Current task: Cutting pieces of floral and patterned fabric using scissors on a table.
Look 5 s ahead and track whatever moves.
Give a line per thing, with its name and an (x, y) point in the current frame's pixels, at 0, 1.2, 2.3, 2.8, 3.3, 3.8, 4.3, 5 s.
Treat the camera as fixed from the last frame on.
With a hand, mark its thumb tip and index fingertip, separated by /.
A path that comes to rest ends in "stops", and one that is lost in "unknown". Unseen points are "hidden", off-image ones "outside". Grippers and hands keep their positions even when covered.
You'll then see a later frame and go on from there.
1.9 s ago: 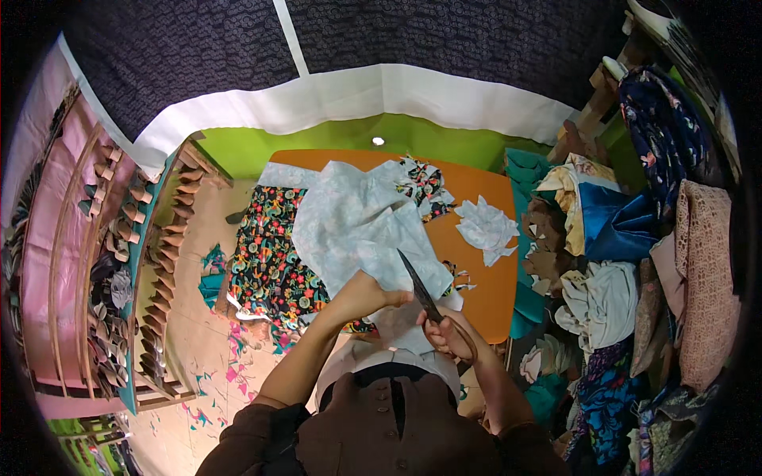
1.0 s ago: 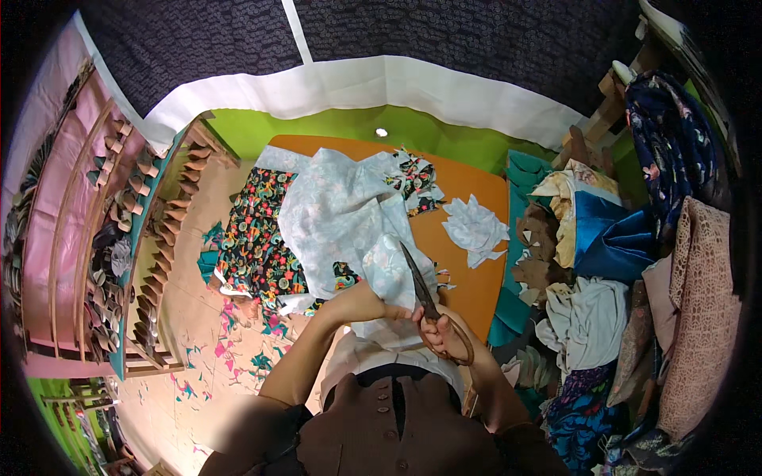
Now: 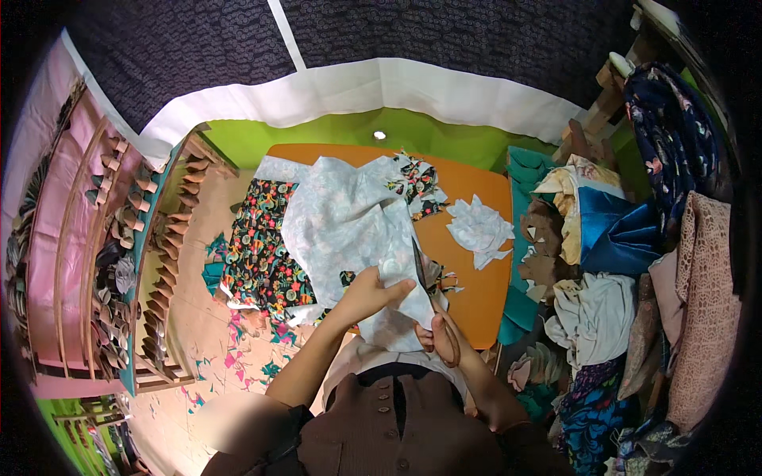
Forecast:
large metal scissors: (433, 302) (400, 274) (445, 275) (470, 274) (480, 267) (464, 228) (478, 244) (472, 293)
small pale floral fabric piece: (405, 286) (378, 242) (399, 278) (416, 283) (452, 310) (446, 284) (437, 257) (426, 236)
left hand: (409, 282)/(393, 289) (380, 246)/(370, 253) (382, 253)/(393, 250) (388, 267)/(395, 263) (410, 306)/(439, 311) (446, 282)/(453, 287) (444, 266)/(434, 274) (460, 251)/(442, 266)
right hand: (436, 311)/(413, 314) (418, 286)/(390, 286) (439, 280)/(429, 277) (444, 282)/(454, 267) (472, 288)/(464, 268) (453, 240)/(450, 234) (465, 255)/(462, 247) (481, 293)/(458, 295)

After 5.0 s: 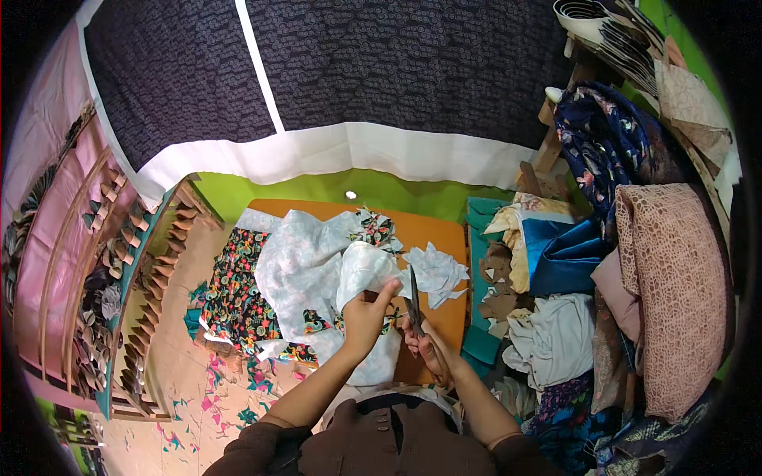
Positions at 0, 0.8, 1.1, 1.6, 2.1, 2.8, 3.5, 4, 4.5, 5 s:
large metal scissors: (418, 324) (425, 323) (424, 320) (423, 319) (420, 327) (421, 328) (422, 331) (424, 330) (408, 323) (387, 318)
small pale floral fabric piece: (368, 271) (371, 270) (370, 267) (373, 269) (367, 273) (370, 277) (372, 282) (374, 287) (365, 285) (334, 263)
left hand: (396, 282)/(386, 299) (404, 293)/(384, 308) (404, 293)/(386, 308) (404, 296)/(388, 308) (402, 296)/(380, 310) (405, 302)/(381, 317) (406, 312)/(385, 321) (405, 321)/(387, 303) (387, 326)/(374, 313) (364, 283)/(349, 255)
right hand: (424, 322)/(405, 327) (431, 325)/(413, 331) (439, 335)/(410, 332) (437, 337)/(411, 333) (427, 339)/(409, 335) (426, 340)/(411, 347) (440, 343)/(412, 344) (444, 330)/(411, 339) (427, 335)/(400, 336) (385, 321)/(380, 333)

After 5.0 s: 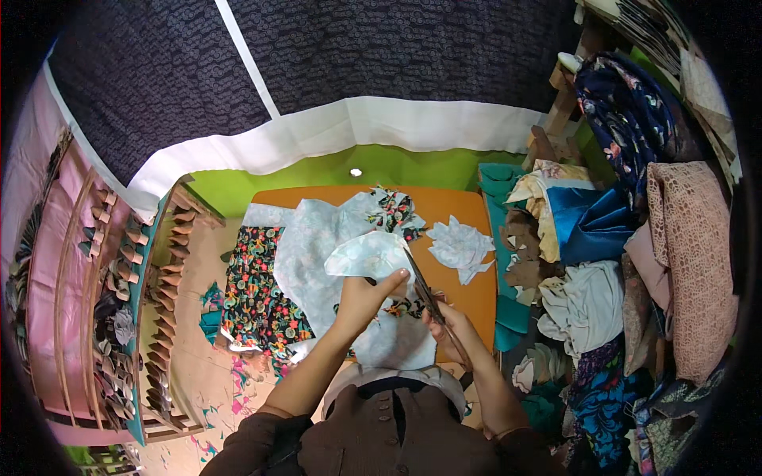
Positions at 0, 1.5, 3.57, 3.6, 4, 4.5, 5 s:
large metal scissors: (432, 306) (384, 306) (374, 303) stops
small pale floral fabric piece: (370, 256) (335, 260) (335, 258) (335, 259) (339, 269) stops
left hand: (407, 274)/(384, 244) (369, 281)/(328, 226) (355, 282)/(317, 219) (353, 278)/(315, 219) (356, 278)/(314, 217) (355, 285)/(316, 223) (354, 275)/(308, 218)
right hand: (432, 310)/(425, 322) (386, 323)/(381, 324) (372, 318)/(374, 319) (371, 320)/(375, 319) (375, 325)/(371, 317) (371, 327)/(377, 318) (379, 331)/(374, 321)

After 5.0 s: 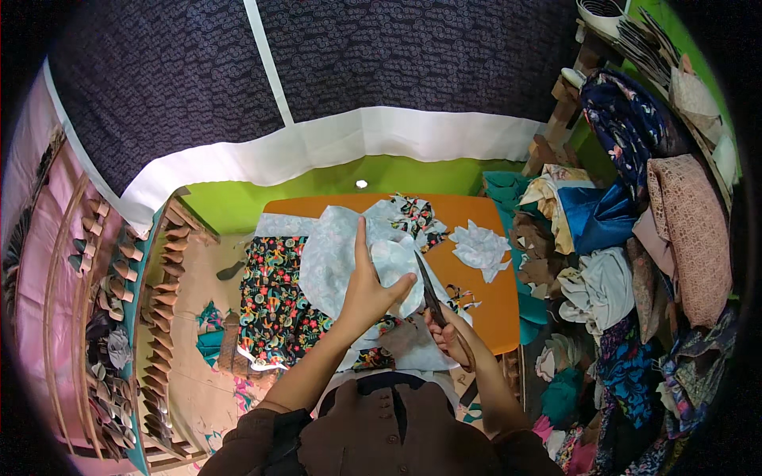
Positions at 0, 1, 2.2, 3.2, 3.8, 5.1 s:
left hand: (407, 275)/(359, 220) (412, 280)/(363, 221) (414, 281)/(359, 224) (411, 291)/(363, 225) (410, 291)/(361, 229) (413, 285)/(363, 229)
right hand: (448, 326)/(426, 321) (443, 316)/(426, 321) (434, 326)/(424, 325) (448, 320)/(429, 318) (429, 332)/(419, 315) (444, 317)/(423, 321)

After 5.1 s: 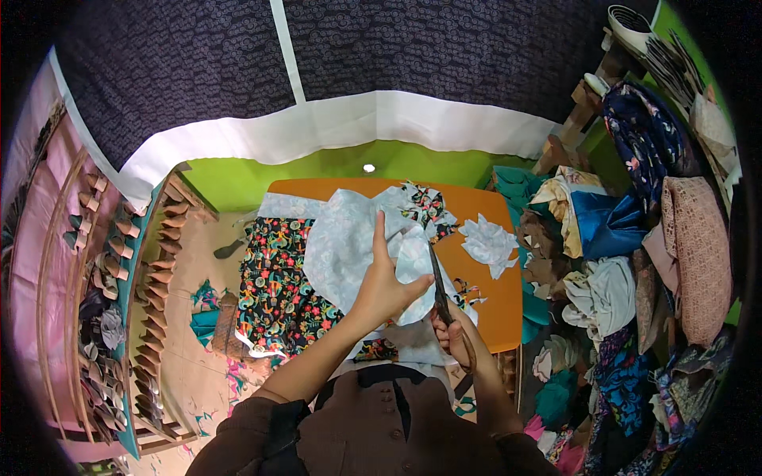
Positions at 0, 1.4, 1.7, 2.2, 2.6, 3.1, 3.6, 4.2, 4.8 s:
large metal scissors: (442, 303) (440, 302) (440, 302) (441, 304) (441, 305) (444, 305) (441, 306) (449, 304) (464, 294)
small pale floral fabric piece: (413, 267) (416, 270) (413, 274) (416, 292) (418, 298) (424, 294) (420, 301) (419, 303) (426, 282)
left hand: (428, 279)/(379, 217) (421, 274)/(377, 216) (422, 277)/(372, 217) (424, 285)/(378, 217) (426, 290)/(383, 222) (426, 276)/(386, 218) (429, 284)/(388, 219) (428, 290)/(393, 225) (427, 269)/(402, 240)
right hand: (460, 314)/(434, 315) (441, 322)/(434, 319) (445, 326)/(437, 318) (451, 325)/(435, 322) (450, 322)/(435, 325) (450, 322)/(436, 324) (435, 325)/(434, 320) (460, 322)/(440, 323) (443, 303)/(449, 292)

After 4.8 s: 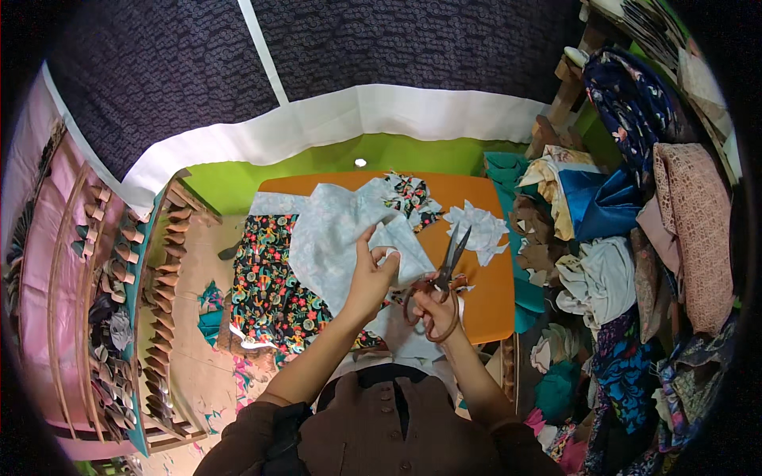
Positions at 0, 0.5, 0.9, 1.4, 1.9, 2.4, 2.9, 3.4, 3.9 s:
large metal scissors: (443, 281) (484, 251) (475, 240) (485, 266) (489, 298) (487, 302) (497, 306) (500, 304) (501, 301)
small pale floral fabric piece: (399, 269) (451, 280) (461, 281) (440, 270) (454, 264) (451, 268) (453, 268) (455, 268) (459, 264)
left hand: (398, 255)/(375, 228) (423, 297)/(422, 280) (455, 309)/(458, 304) (447, 273)/(443, 273) (467, 271)/(458, 268) (470, 277)/(458, 273) (473, 280)/(460, 276) (477, 281)/(463, 273) (484, 285)/(469, 270)
right hand: (421, 290)/(428, 279) (470, 268)/(471, 254) (470, 262)/(463, 249) (486, 269)/(472, 275) (500, 313)/(472, 301) (493, 320)/(474, 308) (507, 312)/(489, 321) (517, 316)/(490, 322) (526, 316)/(494, 320)

